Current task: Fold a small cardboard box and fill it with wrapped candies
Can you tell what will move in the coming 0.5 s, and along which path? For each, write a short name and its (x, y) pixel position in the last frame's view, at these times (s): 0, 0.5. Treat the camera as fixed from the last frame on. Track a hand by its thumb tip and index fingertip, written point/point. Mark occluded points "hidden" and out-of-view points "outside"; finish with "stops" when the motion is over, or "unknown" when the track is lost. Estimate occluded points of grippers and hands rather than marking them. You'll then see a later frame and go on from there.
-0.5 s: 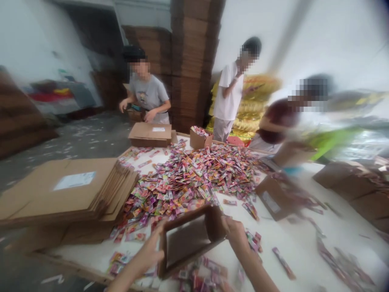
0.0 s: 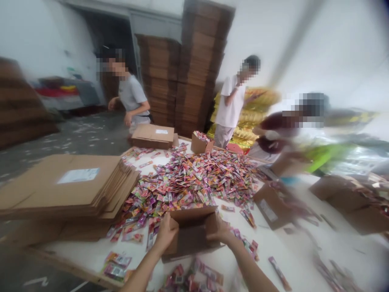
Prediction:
left hand: (178, 224)/(174, 210) (172, 232)/(178, 223)

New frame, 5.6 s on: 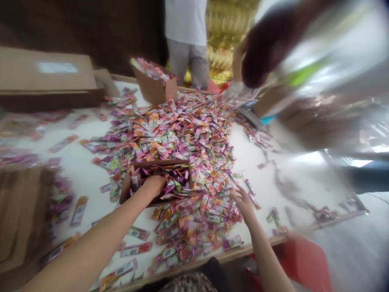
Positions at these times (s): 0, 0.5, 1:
small brown cardboard box: (157, 182) (161, 191) (150, 191)
left hand: (164, 184)/(167, 183) (130, 186)/(127, 174) (128, 191)/(132, 177)
right hand: (231, 193)/(236, 190) (190, 183)/(199, 177) (178, 187)/(169, 174)

